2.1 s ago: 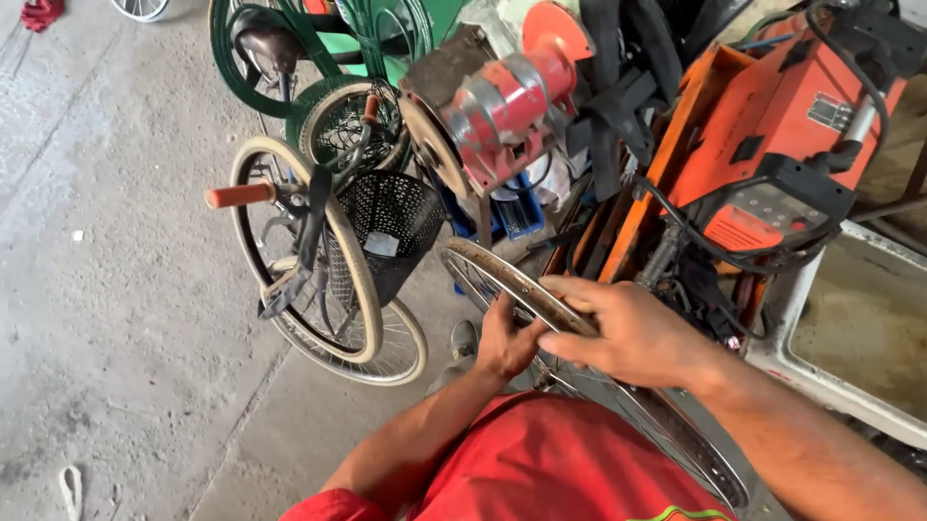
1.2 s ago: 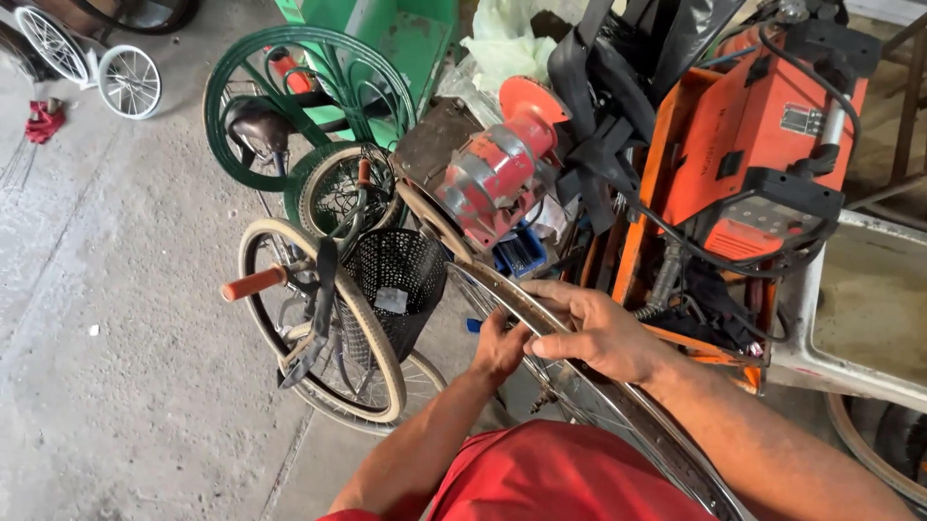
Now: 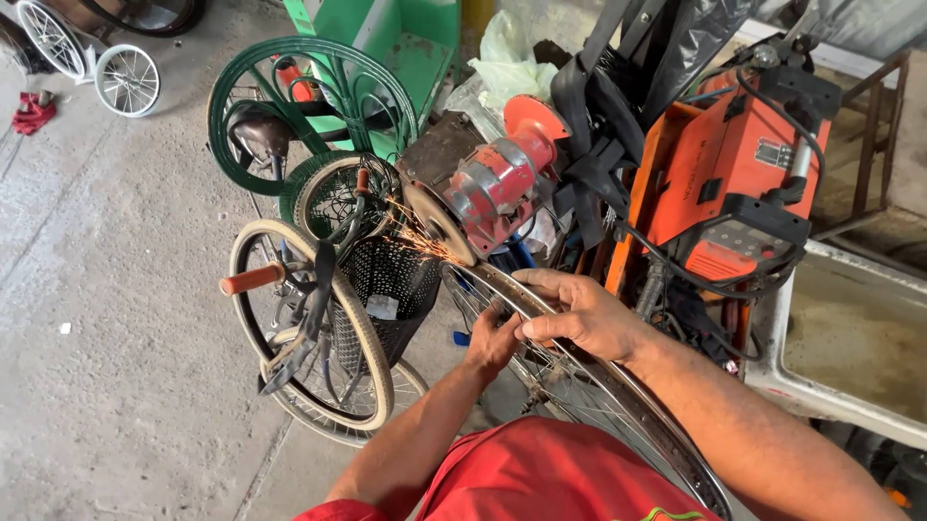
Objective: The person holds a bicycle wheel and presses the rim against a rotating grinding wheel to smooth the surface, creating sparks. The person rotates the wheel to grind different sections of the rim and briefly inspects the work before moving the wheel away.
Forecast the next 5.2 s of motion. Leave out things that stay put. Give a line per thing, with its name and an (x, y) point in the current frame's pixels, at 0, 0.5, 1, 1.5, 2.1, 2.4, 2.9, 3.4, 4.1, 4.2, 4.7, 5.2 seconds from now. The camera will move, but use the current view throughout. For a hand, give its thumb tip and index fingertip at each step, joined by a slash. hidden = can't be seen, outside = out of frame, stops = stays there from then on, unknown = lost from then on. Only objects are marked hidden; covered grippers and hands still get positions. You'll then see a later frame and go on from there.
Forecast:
rusty bicycle wheel without tire: (577, 388) (574, 380) (572, 384) (580, 414) (628, 484) (626, 489) (580, 496) (544, 495) (606, 477) (607, 465) (560, 389) (551, 367)
left hand: (536, 306)/(525, 318) (537, 309)/(531, 319) (537, 314)/(528, 323) (581, 392)/(553, 392) (660, 487)/(638, 461) (664, 498)/(634, 499) (615, 505)/(604, 493) (599, 507)/(586, 475) (630, 455)/(589, 450) (613, 432)/(574, 425) (548, 342)/(523, 341) (538, 316)/(519, 317)
right hand: (523, 331)/(509, 279) (521, 333)/(507, 280) (522, 341)/(509, 285) (609, 451)/(581, 382) outside/(676, 499) outside outside outside (626, 500)/(591, 460) (622, 483)/(588, 414) (551, 384)/(528, 323) (520, 335)/(496, 277)

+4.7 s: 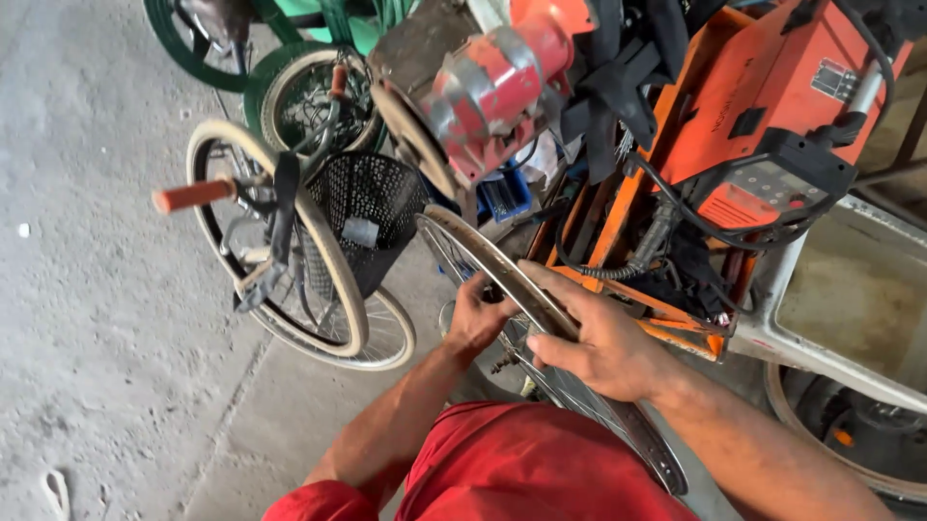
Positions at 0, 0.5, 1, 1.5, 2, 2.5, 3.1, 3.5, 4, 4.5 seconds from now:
rusty bicycle wheel without tire: (547, 347) (541, 323) (542, 326) (543, 331) (545, 334) (539, 364) (558, 480) outside outside outside
left hand: (540, 293)/(512, 287) (532, 262)/(511, 261) (518, 252)/(496, 257) (513, 246)/(495, 255) (513, 247)/(501, 258) (522, 319)/(502, 311) (442, 486)/(420, 483) outside outside outside
right hand: (539, 345)/(520, 273) (508, 289)/(486, 217) (499, 278)/(480, 208) (496, 276)/(477, 206) (489, 274)/(476, 204) (571, 360)/(535, 313) (644, 502)/(666, 491) outside/(613, 507) outside outside/(520, 520)

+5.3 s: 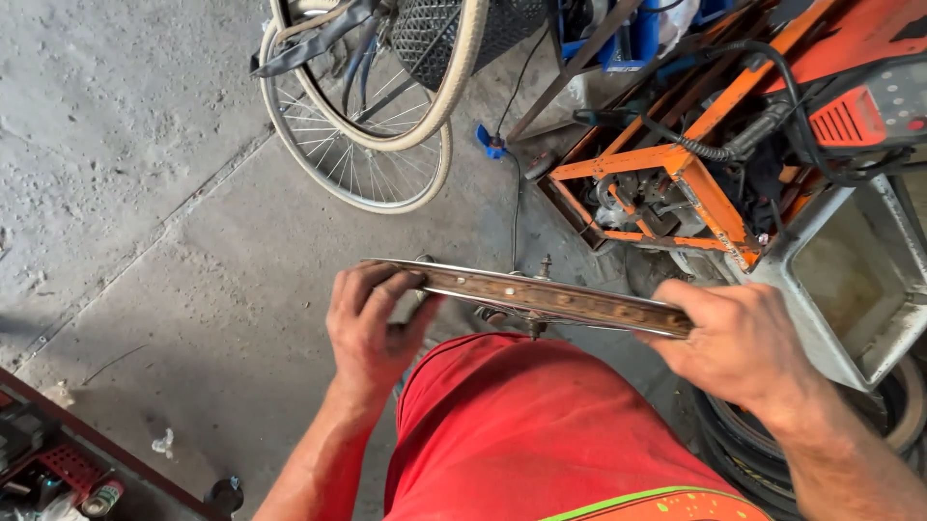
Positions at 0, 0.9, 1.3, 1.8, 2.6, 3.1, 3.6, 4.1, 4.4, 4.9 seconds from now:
rusty bicycle wheel without tire: (529, 297) (534, 302) (542, 312) (593, 305) (732, 223) (733, 117) (747, 99) (754, 81) (756, 85) (747, 90)
left hand: (437, 288)/(415, 276) (438, 292)/(423, 281) (445, 299)/(439, 293) (479, 265)/(487, 263) (676, 122)/(632, 109) (682, 7)/(636, 14) outside outside outside outside
right hand: (633, 336)/(663, 308) (672, 357)/(689, 326) (678, 368)/(701, 336) (692, 378)/(709, 319) (772, 262)/(751, 220) (793, 134)/(766, 100) (808, 94)/(772, 74) (827, 75)/(803, 34) (827, 74)/(803, 33) (811, 99)/(787, 71)

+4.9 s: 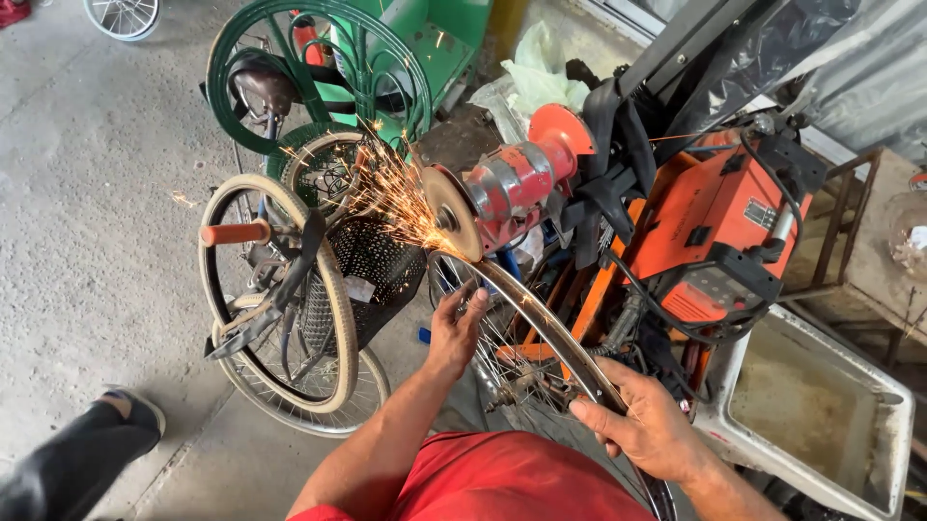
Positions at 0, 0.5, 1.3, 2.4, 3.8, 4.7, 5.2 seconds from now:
rusty bicycle wheel without tire: (545, 379) (545, 382) (561, 425) outside (597, 467) (559, 370) (558, 372)
left hand: (483, 292)/(473, 279) (484, 291)/(475, 277) (502, 361)/(487, 333) outside (527, 397)/(495, 358) (529, 327)/(469, 280) (533, 322)/(474, 277)
right hand: (577, 404)/(564, 365) (571, 409)/(563, 367) (627, 510)/(641, 455) outside outside (589, 407)/(575, 412) (589, 404)/(574, 403)

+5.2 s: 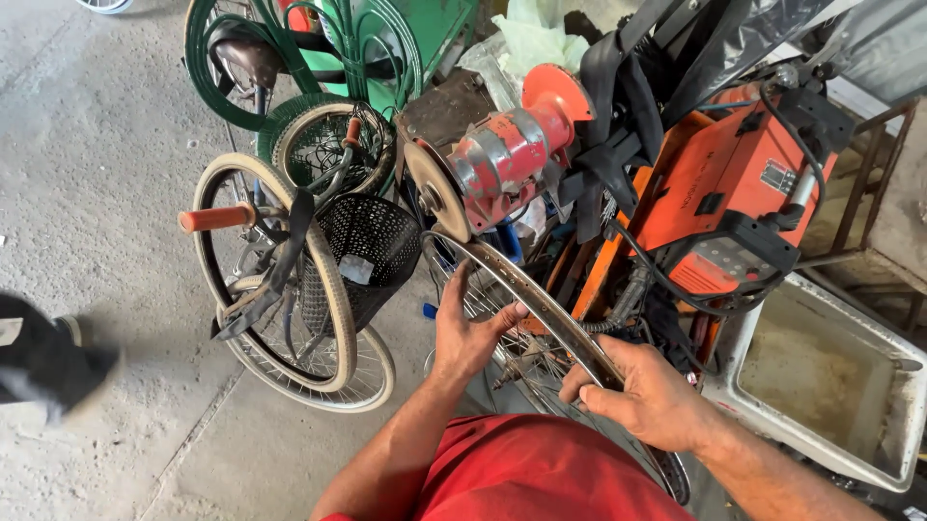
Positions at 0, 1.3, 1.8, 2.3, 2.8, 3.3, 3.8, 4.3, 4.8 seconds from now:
rusty bicycle wheel without tire: (550, 359) (548, 364) (544, 367) (542, 370) (556, 395) outside outside (589, 515) (543, 396)
left hand: (523, 308)/(464, 260) (521, 307)/(462, 258) (519, 311)/(459, 259) (518, 308)/(461, 260) (531, 383)/(487, 316) outside/(544, 498) outside/(542, 520) (516, 482)/(465, 459) (473, 323)/(479, 315)
right hand: (582, 393)/(566, 392) (578, 392)/(564, 394) (575, 395)/(561, 395) (574, 392)/(555, 378) (617, 467)/(604, 462) outside outside outside (622, 475)/(604, 472)

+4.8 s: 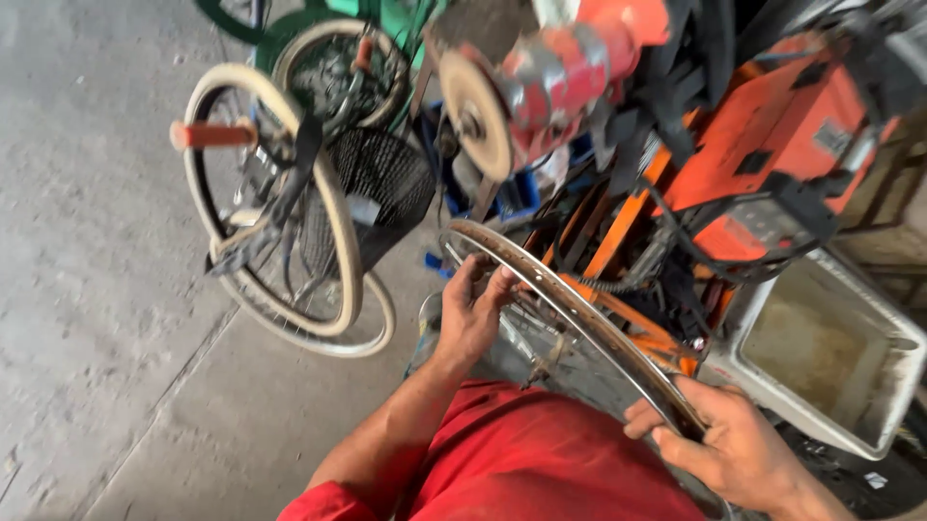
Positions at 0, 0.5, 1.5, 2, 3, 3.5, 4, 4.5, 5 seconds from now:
rusty bicycle wheel without tire: (577, 347) (576, 315) (575, 312) (576, 318) (634, 451) outside outside (674, 484) (586, 356)
left hand: (507, 267)/(511, 259) (500, 206)/(511, 217) (498, 195)/(505, 218) (502, 195)/(511, 204) (550, 403)/(546, 399) (539, 423)/(543, 436) outside (614, 473)/(606, 446) (554, 314)/(487, 250)
right hand: (654, 431)/(634, 427) (620, 355)/(599, 352) (620, 344)/(599, 337) (622, 346)/(598, 336) outside outside outside outside/(701, 519) (646, 430)/(624, 407)

